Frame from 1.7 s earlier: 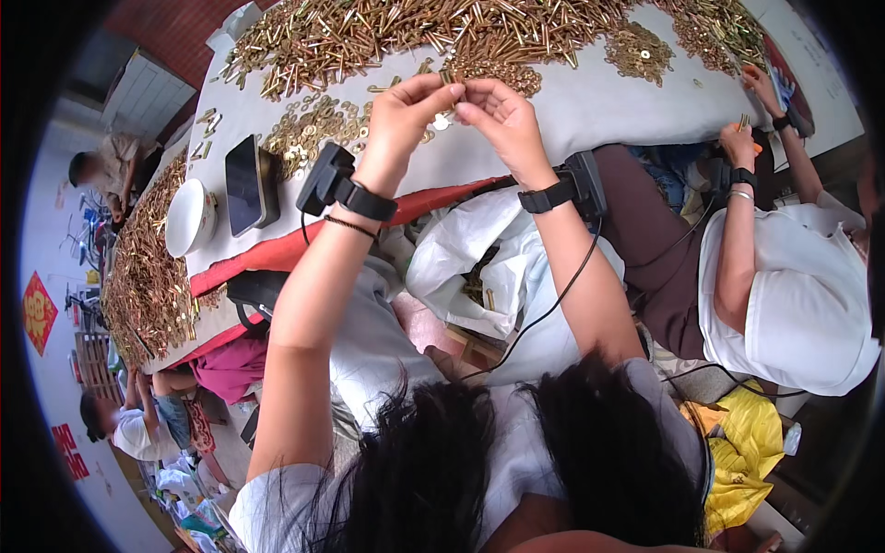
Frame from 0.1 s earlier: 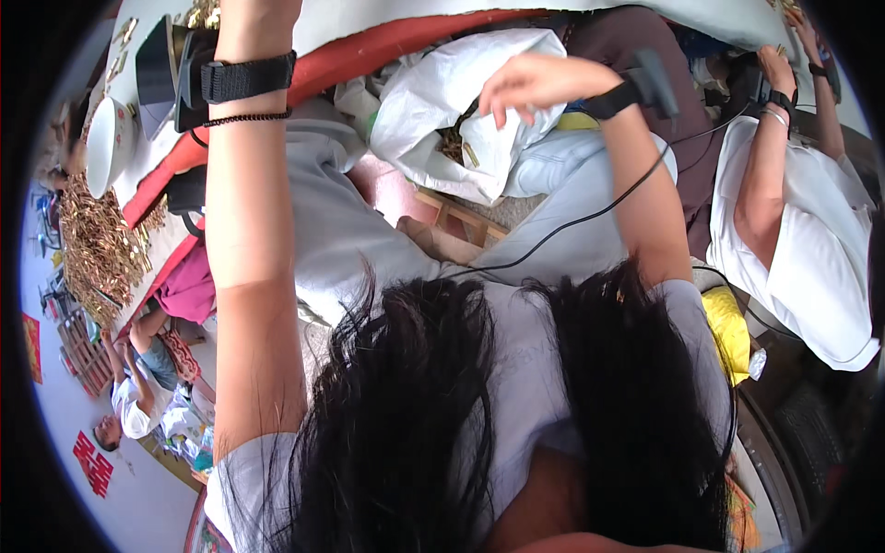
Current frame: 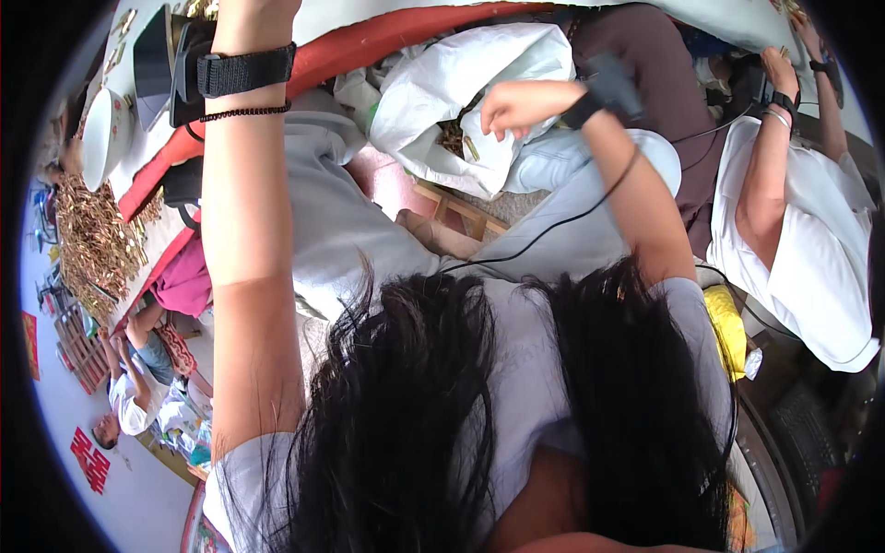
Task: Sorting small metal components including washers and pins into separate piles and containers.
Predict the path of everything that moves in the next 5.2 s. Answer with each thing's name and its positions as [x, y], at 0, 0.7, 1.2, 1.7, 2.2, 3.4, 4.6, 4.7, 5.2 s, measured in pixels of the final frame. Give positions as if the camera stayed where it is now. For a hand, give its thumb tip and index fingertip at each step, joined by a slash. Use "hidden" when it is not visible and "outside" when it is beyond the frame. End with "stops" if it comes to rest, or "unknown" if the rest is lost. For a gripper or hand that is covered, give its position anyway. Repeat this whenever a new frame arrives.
right hand: [497, 127]/[491, 133] [458, 143]/[454, 142] [447, 145]/[447, 144] [449, 140]/[434, 138] outside unknown

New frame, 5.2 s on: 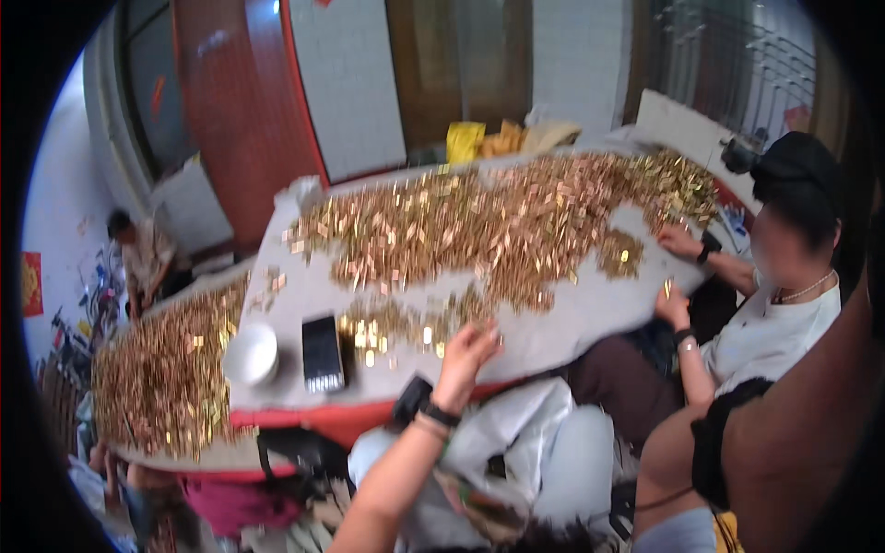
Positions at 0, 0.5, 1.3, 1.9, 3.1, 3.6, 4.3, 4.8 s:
brass expansion bolt: [491, 336] [475, 326] [488, 326] [496, 320] [476, 339] [483, 345] [487, 343] [493, 344]
left hand: [492, 334]/[494, 325] [475, 323]/[476, 313] [497, 328]/[499, 318] [504, 327]/[505, 314] [478, 346]/[476, 338] [484, 354]/[482, 344] [489, 351]/[485, 342] [493, 353]/[490, 344]
right hand: [660, 225]/[660, 214] [724, 282]/[729, 270] [664, 286]/[665, 278] [695, 328]/[688, 313] [494, 332]/[494, 322] [487, 346]/[484, 337] [524, 304]/[526, 299] [502, 339]/[495, 330]

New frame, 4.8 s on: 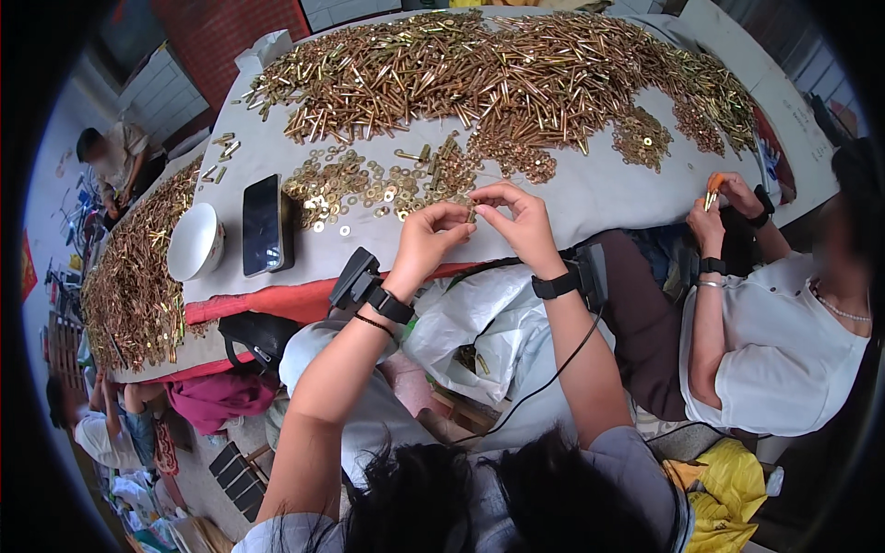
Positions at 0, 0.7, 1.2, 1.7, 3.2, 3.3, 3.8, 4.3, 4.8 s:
brass expansion bolt: [470, 216] [497, 221] [504, 225] [522, 228] [519, 225] [519, 225] [525, 227] [519, 227] [516, 223]
small brass nut: [473, 206] [503, 214] [512, 219] [529, 221] [525, 218] [525, 219] [530, 218] [525, 218] [519, 214]
left hand: [469, 227]/[467, 214] [492, 235]/[492, 223] [495, 243]/[496, 231] [517, 242]/[516, 230] [513, 238]/[513, 228] [514, 240]/[514, 229] [515, 244]/[519, 233] [511, 241]/[515, 232] [511, 239]/[512, 229]
right hand: [481, 211]/[473, 197] [512, 223]/[504, 208] [519, 227]/[511, 212] [532, 228]/[529, 212] [528, 224]/[517, 211] [528, 225]/[517, 213] [534, 223]/[521, 215] [526, 223]/[516, 211] [523, 219]/[515, 211]

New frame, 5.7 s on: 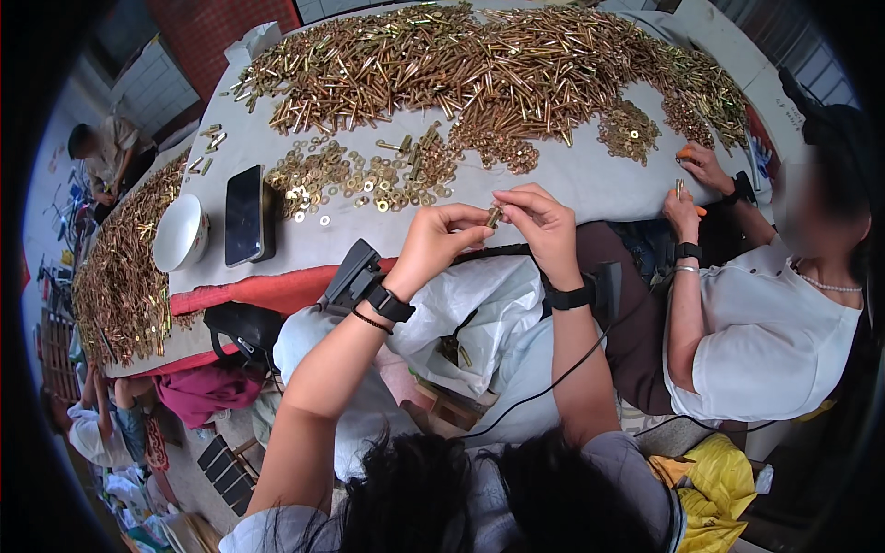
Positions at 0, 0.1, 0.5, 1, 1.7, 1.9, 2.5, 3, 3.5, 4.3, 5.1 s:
brass expansion bolt: [494, 216] [493, 216] [494, 215] [492, 215] [490, 216] [489, 213] [479, 198] [486, 210] [478, 203] [489, 225] hidden
small brass nut: [499, 206] [497, 207] [499, 205] [498, 205] [495, 206] [494, 205] [482, 189] [489, 200] [482, 194] hidden hidden
left hand: [485, 231]/[488, 221] [486, 232]/[488, 221] [488, 231]/[491, 222] [483, 231]/[486, 221] [485, 229]/[486, 217] [485, 229]/[484, 218] [474, 218]/[473, 205] [481, 226]/[481, 213] [474, 219]/[473, 205] [481, 246]/[482, 235] [406, 179]/[402, 177]
right hand: [508, 209]/[497, 196] [506, 207]/[496, 194] [505, 206]/[496, 192] [504, 211]/[493, 196] [498, 211]/[487, 198] [498, 212]/[489, 190] [527, 188]/[506, 173] [497, 204]/[491, 179] [514, 188]/[496, 170] [556, 180]/[539, 178] [541, 179]/[525, 178]

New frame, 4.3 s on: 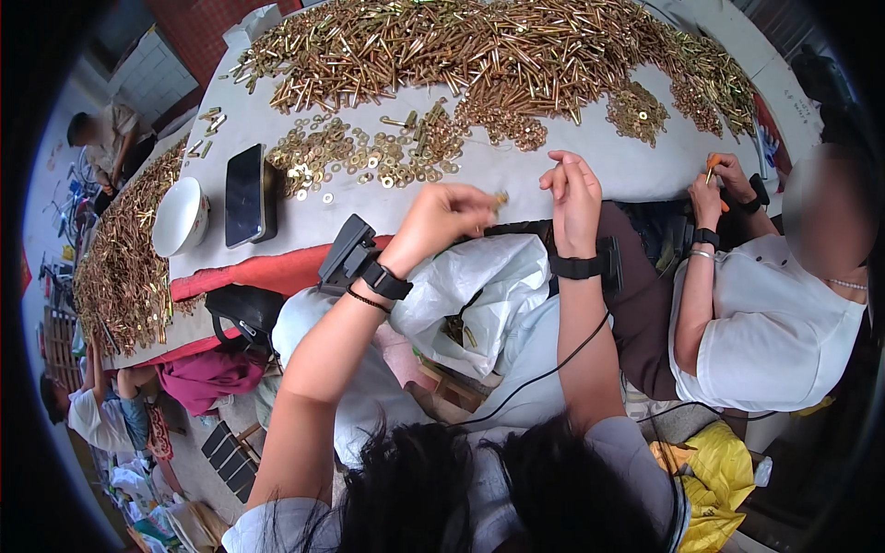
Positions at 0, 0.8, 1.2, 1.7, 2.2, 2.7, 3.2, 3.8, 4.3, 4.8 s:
brass expansion bolt: hidden hidden hidden hidden [438, 159] [481, 177] [451, 184] [439, 191] [466, 244] [458, 230]
left hand: [489, 223]/[490, 213] [412, 156]/[407, 154] [411, 140]/[400, 140] [389, 121]/[391, 115] [439, 171]/[438, 159] [460, 195]/[461, 184] [459, 180]/[465, 179] [451, 205]/[453, 193] [473, 263]/[483, 253] [470, 239]/[481, 231]
right hand: [566, 157]/[549, 155] [551, 156]/[534, 155] [544, 156]/[530, 154] [541, 160]/[528, 160] [488, 164]/[478, 157] [512, 159]/[504, 158] [480, 190]/[478, 179] [462, 209]/[472, 202] [498, 143]/[506, 140] [459, 175]/[459, 165]

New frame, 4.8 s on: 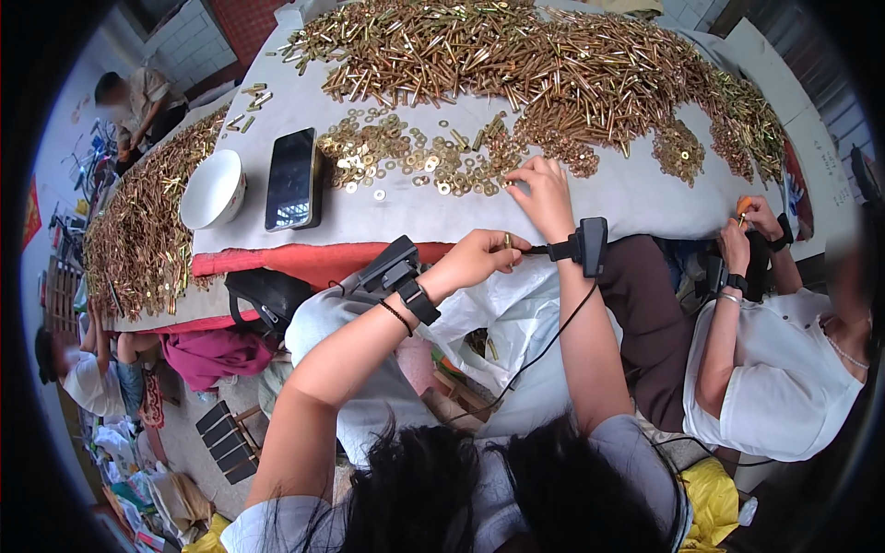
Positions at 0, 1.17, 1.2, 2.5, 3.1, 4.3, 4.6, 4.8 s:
brass expansion bolt: [507, 245] [503, 207] [503, 208] [502, 195] [503, 194] [505, 197] [529, 252] [530, 335]
left hand: [518, 255]/[528, 249] [504, 220]/[502, 214] [504, 219]/[501, 212] [508, 206]/[508, 205] [507, 212]/[506, 209] [510, 212]/[509, 210] [525, 269]/[522, 267] [526, 310]/[526, 303]
right hand: [511, 189]/[513, 180] [511, 210]/[508, 197] [512, 210]/[509, 198] [540, 181]/[525, 155] [527, 189]/[510, 172] [544, 176]/[527, 166] [604, 174]/[588, 173] [607, 176]/[590, 175]

